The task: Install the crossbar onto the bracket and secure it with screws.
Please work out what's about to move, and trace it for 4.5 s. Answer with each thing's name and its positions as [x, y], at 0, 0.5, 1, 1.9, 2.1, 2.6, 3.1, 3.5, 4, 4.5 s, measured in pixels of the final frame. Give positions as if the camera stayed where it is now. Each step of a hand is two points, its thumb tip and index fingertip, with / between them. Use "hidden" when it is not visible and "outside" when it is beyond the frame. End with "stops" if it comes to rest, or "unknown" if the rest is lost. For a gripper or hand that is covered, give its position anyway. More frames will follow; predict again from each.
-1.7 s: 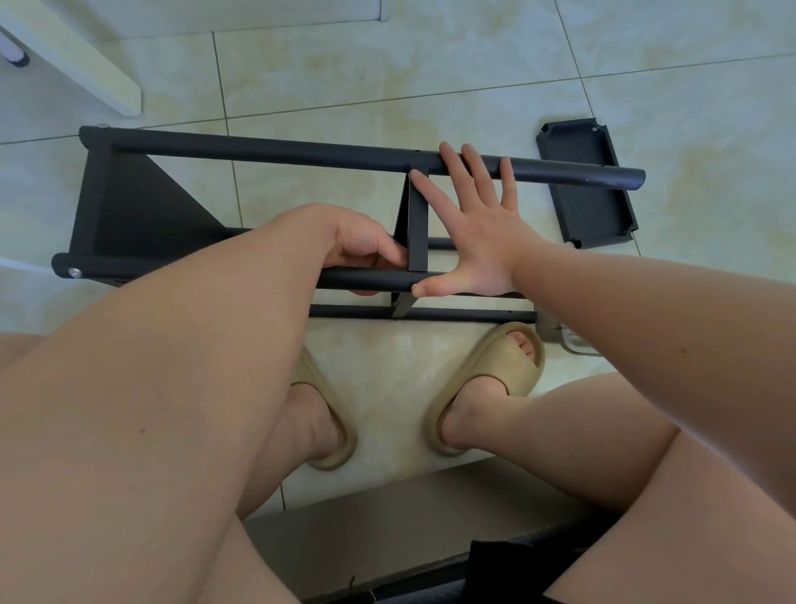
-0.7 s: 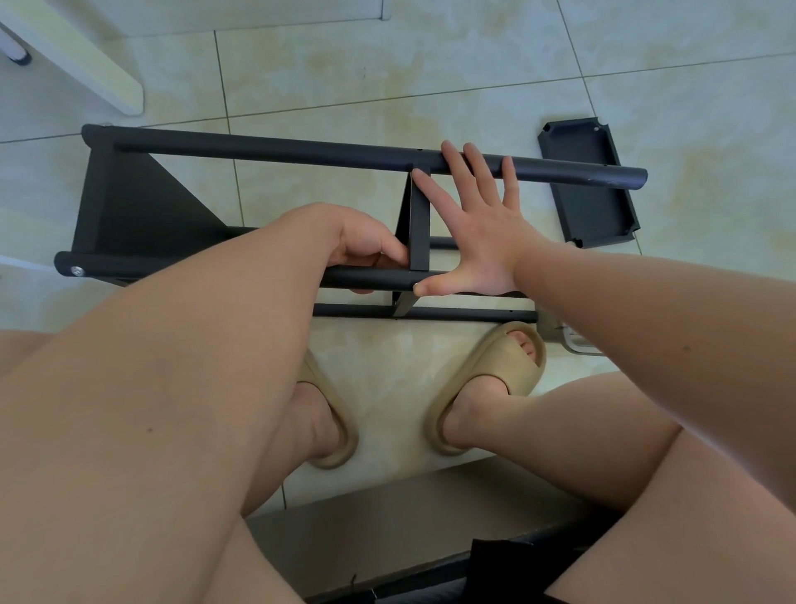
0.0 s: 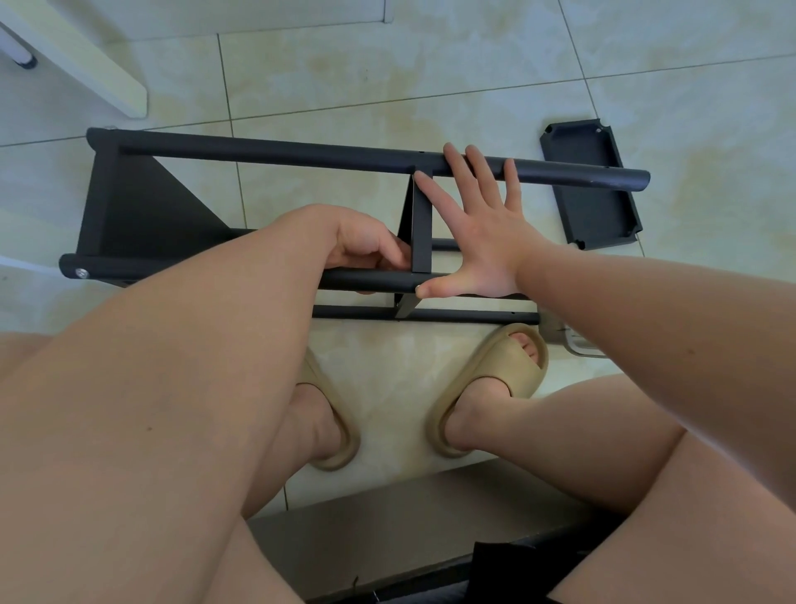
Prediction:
black metal rack frame: [415, 229] [415, 229] [415, 228] [409, 234] [409, 233] [405, 231] [395, 185] [389, 185] [368, 141] [367, 139]
left hand: [400, 274]/[417, 282] [409, 274]/[410, 281] [402, 275]/[415, 281] [364, 124]/[378, 123] [368, 156]/[365, 153] [367, 130]/[355, 139] [343, 75]/[337, 77] [349, 166]/[344, 156] [346, 216]/[345, 211] [353, 215]/[348, 208]
right hand: [412, 289]/[420, 171] [412, 289]/[420, 171] [411, 288]/[420, 171] [449, 180]/[454, 140] [447, 166]/[452, 165] [432, 109]/[440, 135] [427, 35]/[436, 55] [414, 148]/[432, 146] [405, 203]/[420, 197] [417, 200]/[417, 197]

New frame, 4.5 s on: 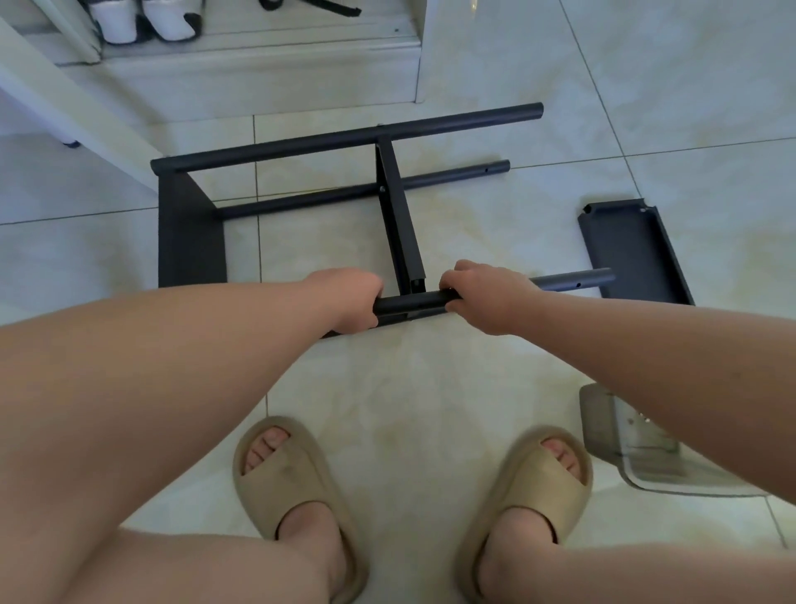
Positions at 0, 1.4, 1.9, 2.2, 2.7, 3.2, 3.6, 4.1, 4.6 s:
translucent plastic box: [659, 446] [688, 418] [672, 403] [646, 381] stops
long silver screw: hidden hidden [647, 396] [632, 380] [471, 327] [433, 318] [420, 321] [421, 319] [428, 315]
left hand: [375, 313]/[370, 303] [616, 397]/[619, 381] [599, 363]/[622, 346] [562, 340]/[580, 324] [398, 268]/[390, 270] [406, 315]/[404, 306] [408, 310]/[408, 304] stops
right hand: [446, 299]/[446, 292] [664, 416]/[658, 399] [656, 413]/[644, 391] [634, 378]/[626, 379] [487, 317]/[480, 323] [442, 323]/[448, 323] [426, 327]/[434, 327] [427, 329]/[435, 327] [429, 325]/[439, 323]

